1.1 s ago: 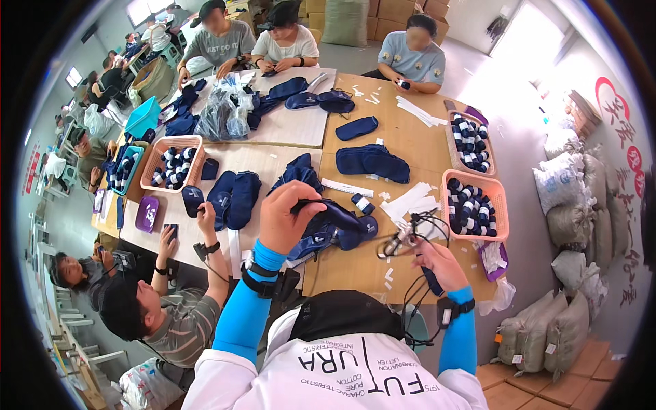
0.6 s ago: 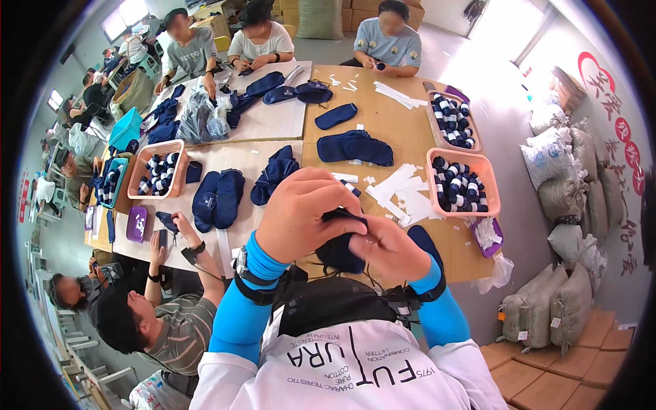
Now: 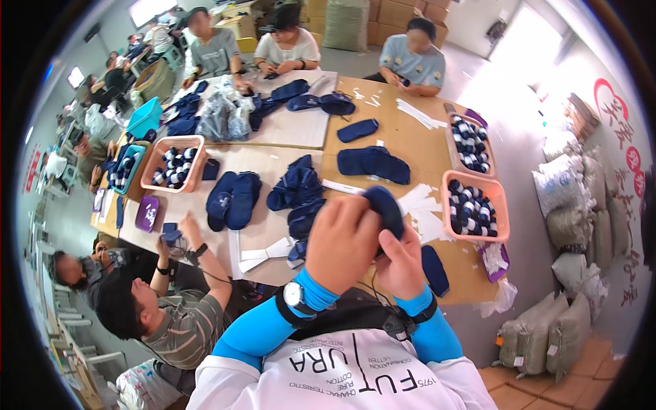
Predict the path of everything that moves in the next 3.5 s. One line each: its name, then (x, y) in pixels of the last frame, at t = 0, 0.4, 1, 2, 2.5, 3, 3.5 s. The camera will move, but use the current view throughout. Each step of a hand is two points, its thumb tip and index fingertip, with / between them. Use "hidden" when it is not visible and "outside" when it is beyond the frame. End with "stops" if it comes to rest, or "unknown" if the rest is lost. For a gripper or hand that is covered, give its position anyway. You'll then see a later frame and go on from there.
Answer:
navy fabric drawstring pouch: (382, 212) (415, 203) (391, 205) (373, 201) (382, 198) (388, 208) (375, 224)
left hand: (378, 238)/(375, 222) (340, 213)/(341, 217) (390, 240)/(388, 207) (390, 244)/(388, 232) (395, 244)/(395, 228) (381, 260)/(386, 247) (364, 259)/(378, 245)
right hand: (387, 224)/(376, 203) (434, 194)/(430, 190) (402, 202)/(383, 196) (406, 200)/(385, 206) (414, 200)/(391, 207) (406, 212)/(384, 217) (386, 237)/(373, 226)

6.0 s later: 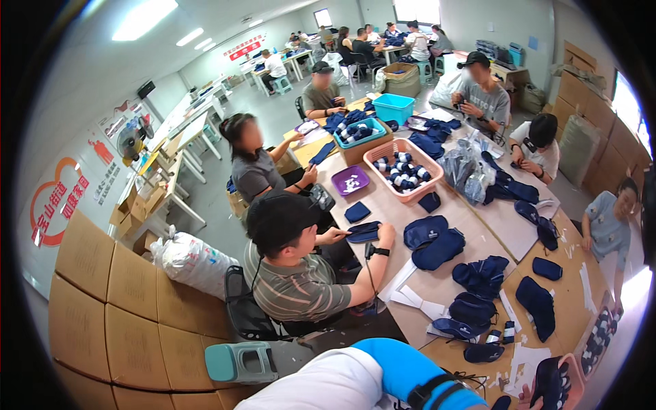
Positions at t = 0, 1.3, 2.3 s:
navy fabric drawstring pouch: (549, 384) outside outside
right hand: (543, 401)/(538, 387) outside unknown

